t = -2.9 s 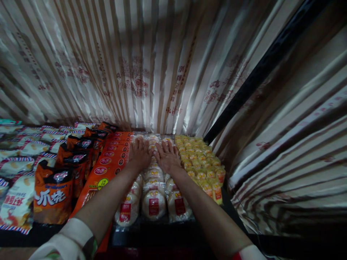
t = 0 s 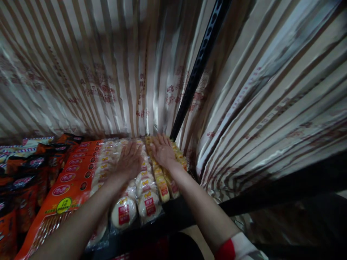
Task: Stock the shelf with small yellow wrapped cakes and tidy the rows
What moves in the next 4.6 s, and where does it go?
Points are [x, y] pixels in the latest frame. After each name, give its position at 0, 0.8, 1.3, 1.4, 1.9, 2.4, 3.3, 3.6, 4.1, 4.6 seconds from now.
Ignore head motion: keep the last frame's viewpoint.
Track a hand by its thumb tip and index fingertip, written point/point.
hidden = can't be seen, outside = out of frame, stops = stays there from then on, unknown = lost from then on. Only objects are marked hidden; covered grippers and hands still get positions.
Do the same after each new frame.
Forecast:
left hand: [141, 156]/[141, 146] [160, 149]/[155, 141] [159, 150]/[157, 142] [159, 150]/[157, 142] [160, 151]/[157, 142] [158, 146]/[155, 139] [160, 146]/[157, 140] [162, 149]/[160, 142] [164, 150]/[161, 142] [167, 158]/[165, 150]
right hand: [151, 145]/[152, 137] [162, 148]/[163, 139] [162, 148]/[163, 141] [162, 148]/[163, 141] [163, 148]/[163, 142] [161, 145]/[161, 138] [162, 143]/[161, 138] [163, 145]/[162, 141] [166, 147]/[165, 142] [166, 151]/[166, 146]

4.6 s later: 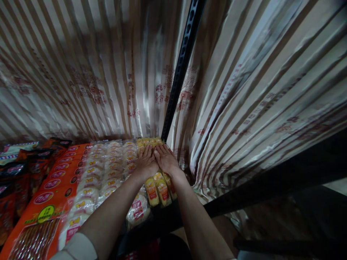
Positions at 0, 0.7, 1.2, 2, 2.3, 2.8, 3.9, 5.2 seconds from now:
left hand: [158, 159]/[156, 151] [159, 162]/[158, 154] [157, 160]/[154, 152] [156, 158]/[153, 151] [155, 155]/[151, 147] [152, 152]/[149, 144] [169, 162]/[165, 155] [177, 171]/[176, 165]
right hand: [156, 152]/[157, 147] [158, 156]/[159, 150] [156, 155]/[157, 150] [156, 153]/[157, 148] [154, 150]/[155, 144] [152, 146]/[153, 141] [183, 154]/[178, 150] [179, 186]/[179, 172]

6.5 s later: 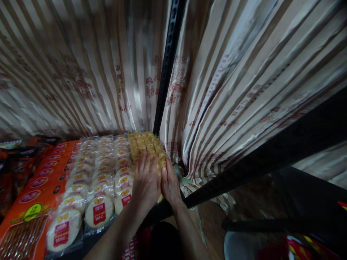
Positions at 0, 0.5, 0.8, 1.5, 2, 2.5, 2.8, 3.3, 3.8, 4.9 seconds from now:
left hand: [157, 173]/[156, 159] [153, 192]/[155, 173] [153, 191]/[155, 173] unknown
right hand: [165, 169]/[167, 157] [166, 168]/[167, 157] [166, 169]/[166, 157] [165, 164]/[164, 154] [163, 160]/[163, 151] [160, 153]/[161, 146] [160, 153]/[160, 146] [157, 147]/[159, 140] [157, 145]/[161, 140] [159, 135]/[159, 135]

